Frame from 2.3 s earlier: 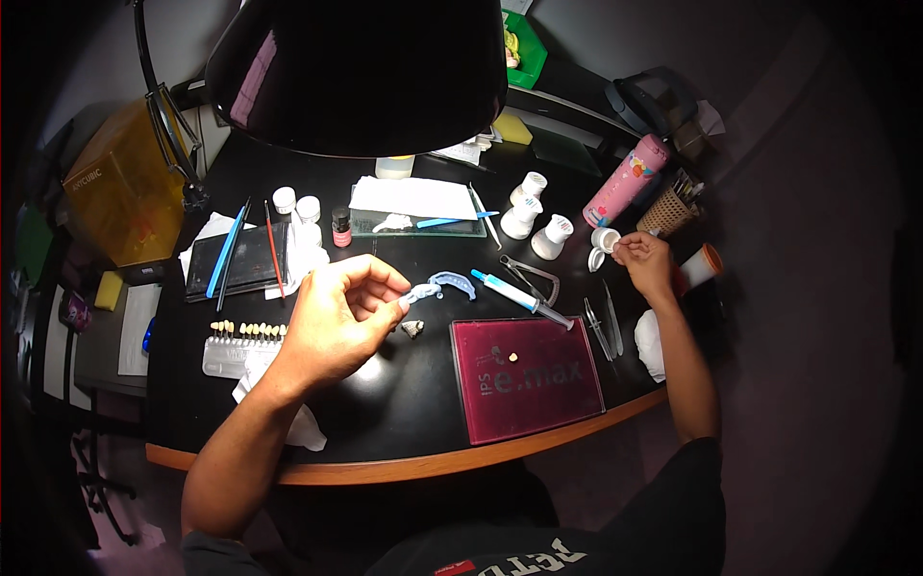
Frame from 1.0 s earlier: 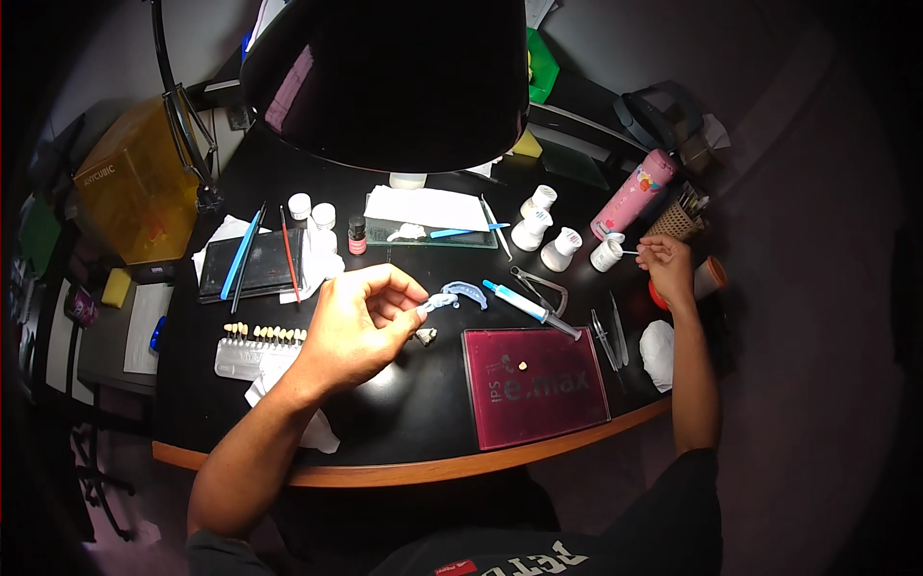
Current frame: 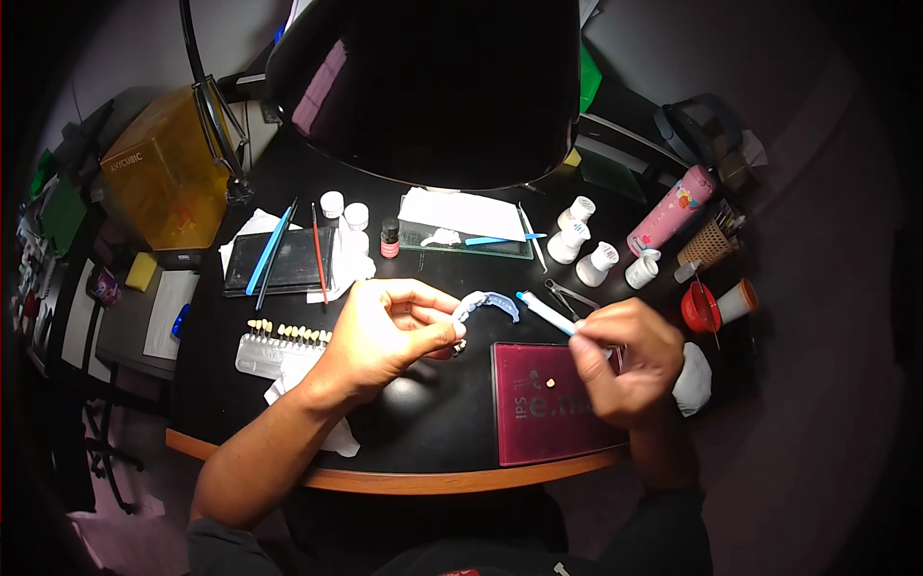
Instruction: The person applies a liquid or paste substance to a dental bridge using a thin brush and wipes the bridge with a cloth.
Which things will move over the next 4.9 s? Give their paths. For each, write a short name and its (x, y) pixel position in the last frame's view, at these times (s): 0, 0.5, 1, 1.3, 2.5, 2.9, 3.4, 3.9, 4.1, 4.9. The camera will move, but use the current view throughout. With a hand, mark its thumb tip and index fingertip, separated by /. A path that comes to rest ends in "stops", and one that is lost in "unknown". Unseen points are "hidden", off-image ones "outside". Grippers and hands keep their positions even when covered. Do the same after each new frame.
light blue dental arch model (bridge): (469, 305) (475, 315) (477, 318) stops
thin white applicator swab: (552, 317) (509, 336) (512, 333) (512, 333) (506, 338) (512, 337) (516, 333) (512, 337) (509, 340) (509, 343)
right hand: (583, 335)/(585, 326) (537, 359)/(536, 351) (536, 357)/(536, 346) (537, 357)/(536, 344) (536, 358)/(534, 350) (541, 360)/(540, 351) (540, 353)/(540, 342) (541, 359)/(540, 350) stops

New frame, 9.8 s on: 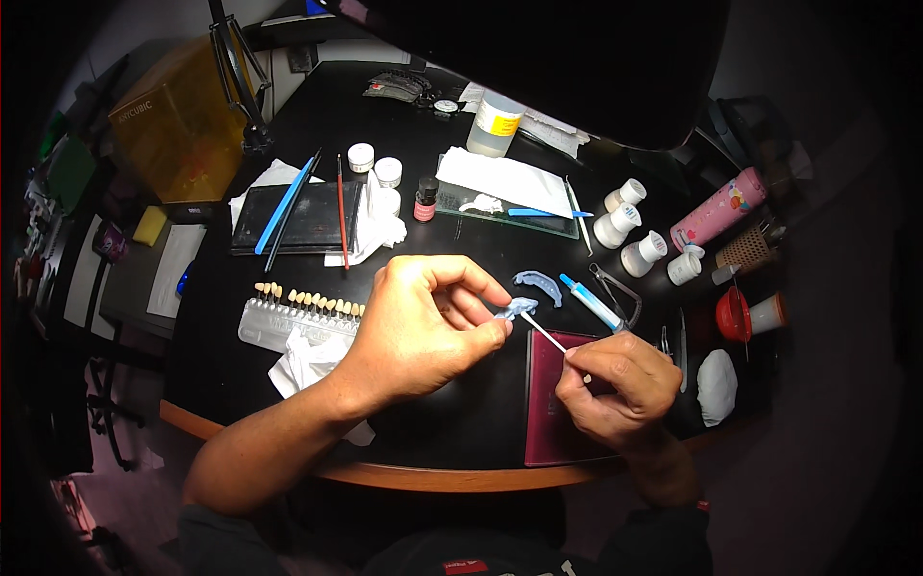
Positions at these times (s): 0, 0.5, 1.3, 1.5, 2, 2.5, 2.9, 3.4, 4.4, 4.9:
light blue dental arch model (bridge): (521, 307) (523, 307) (525, 306) (527, 307) (530, 305) (525, 308) (528, 310) (532, 306) (526, 289) (510, 274)
thin white applicator swab: (548, 337) (553, 340) (553, 337) (562, 340) (558, 336) (553, 337) (554, 340) (554, 344) (725, 278) hidden
left hand: (504, 326)/(500, 309) (505, 324)/(501, 307) (504, 324)/(499, 310) (506, 323)/(500, 309) (506, 324)/(500, 307) (507, 328)/(497, 307) (510, 327)/(499, 309) (509, 324)/(500, 309) (504, 311)/(499, 301) (489, 289)/(484, 278)
right hand: (568, 362)/(572, 356) (574, 366)/(577, 361) (574, 364)/(578, 359) (584, 366)/(586, 362) (576, 363)/(580, 358) (573, 364)/(576, 359) (574, 369)/(577, 364) (577, 372)/(579, 367) (734, 303)/(735, 300) (708, 275)/(703, 270)

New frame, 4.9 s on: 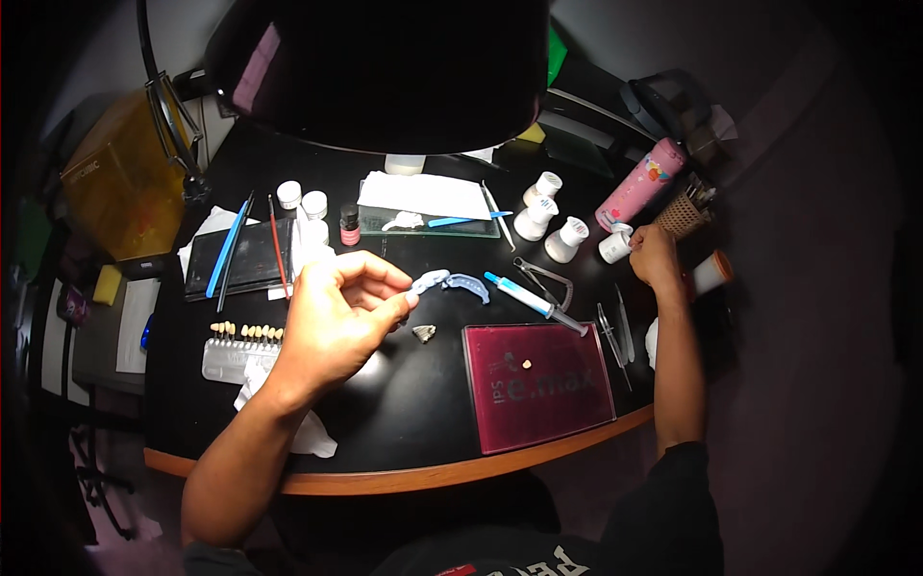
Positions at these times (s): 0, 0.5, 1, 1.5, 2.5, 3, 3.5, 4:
light blue dental arch model (bridge): (428, 281) (402, 223) (351, 199) (366, 227) (436, 297) (433, 320) (443, 303) (447, 308)
crumpled white tissue: (293, 420) (293, 420) (277, 413) (325, 461) (473, 338) (462, 331) (469, 338) (444, 327)
left hand: (411, 298)/(406, 289) (390, 244)/(383, 233) (341, 219)/(337, 204) (353, 243)/(351, 222) (423, 319)/(419, 303) (427, 328)/(424, 316) (426, 318)/(423, 307) (440, 318)/(446, 308)
right hand: (637, 248)/(632, 244) (636, 241)/(633, 233) (297, 422)/(320, 402) (357, 482)/(357, 454) (463, 336)/(471, 321) (474, 343)/(450, 314) (481, 334)/(469, 311) (469, 326)/(465, 302)

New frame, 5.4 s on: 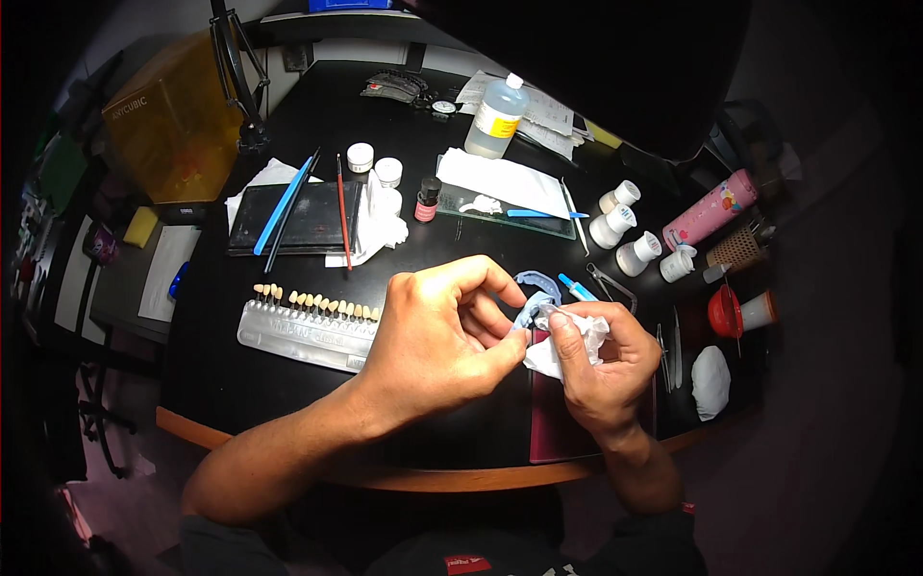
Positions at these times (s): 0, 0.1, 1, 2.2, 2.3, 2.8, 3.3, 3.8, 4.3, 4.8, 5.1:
light blue dental arch model (bridge): (534, 307) (532, 306) (531, 308) (530, 316) (530, 316) (532, 303) (539, 311) (539, 305) (494, 255) (478, 257) (467, 252)
crumpled white tissue: (565, 347) (564, 346) (559, 350) (561, 350) (564, 345) (579, 344) (571, 347) (575, 348) (469, 415) (483, 416) (483, 416)
left hand: (525, 334)/(515, 306) (525, 335)/(514, 308) (520, 331)/(511, 300) (512, 338)/(519, 306) (511, 338)/(518, 307) (518, 330)/(505, 293) (525, 337)/(511, 293) (521, 328)/(510, 292) (475, 277)/(469, 244) (460, 280)/(461, 252) (447, 265)/(453, 247)
right hand: (553, 320)/(559, 314) (552, 320)/(558, 315) (546, 327)/(553, 321) (539, 327)/(548, 327) (539, 324)/(550, 327) (565, 317)/(574, 322) (550, 321)/(560, 325) (554, 325)/(563, 330) (449, 453)/(444, 386) (605, 307)/(612, 290) (577, 307)/(581, 304)

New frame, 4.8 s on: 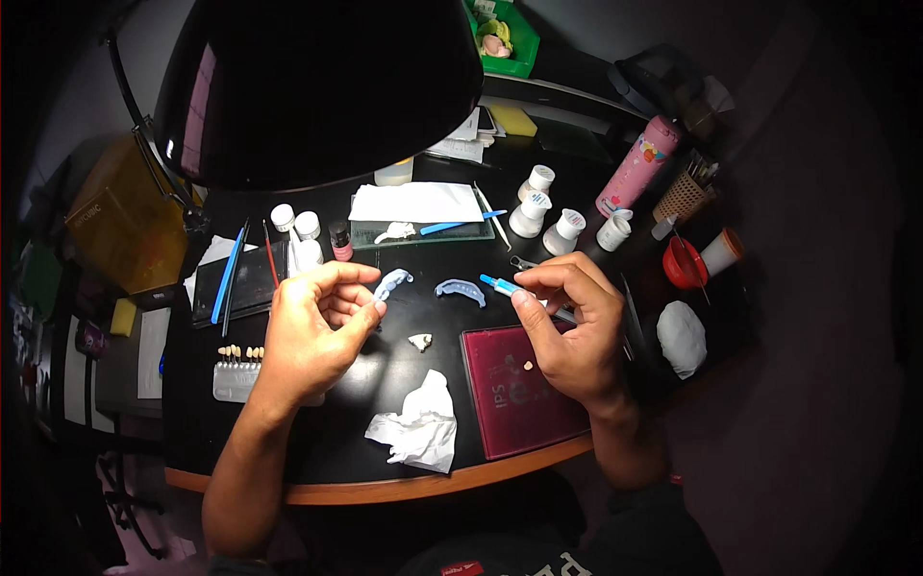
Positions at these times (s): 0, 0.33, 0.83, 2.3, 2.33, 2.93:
light blue dental arch model (bridge): (391, 282) (382, 280) (354, 364) (384, 414) (382, 420) (272, 437)
left hand: (379, 307)/(376, 282) (366, 296)/(369, 279) (330, 387)/(332, 367) (364, 438)/(359, 426) (365, 443)/(359, 430) (272, 443)/(264, 428)
right hand: (517, 299)/(518, 280) (495, 305)/(496, 302) outside (548, 536)/(549, 535) (535, 538)/(533, 535) (448, 483)/(450, 474)

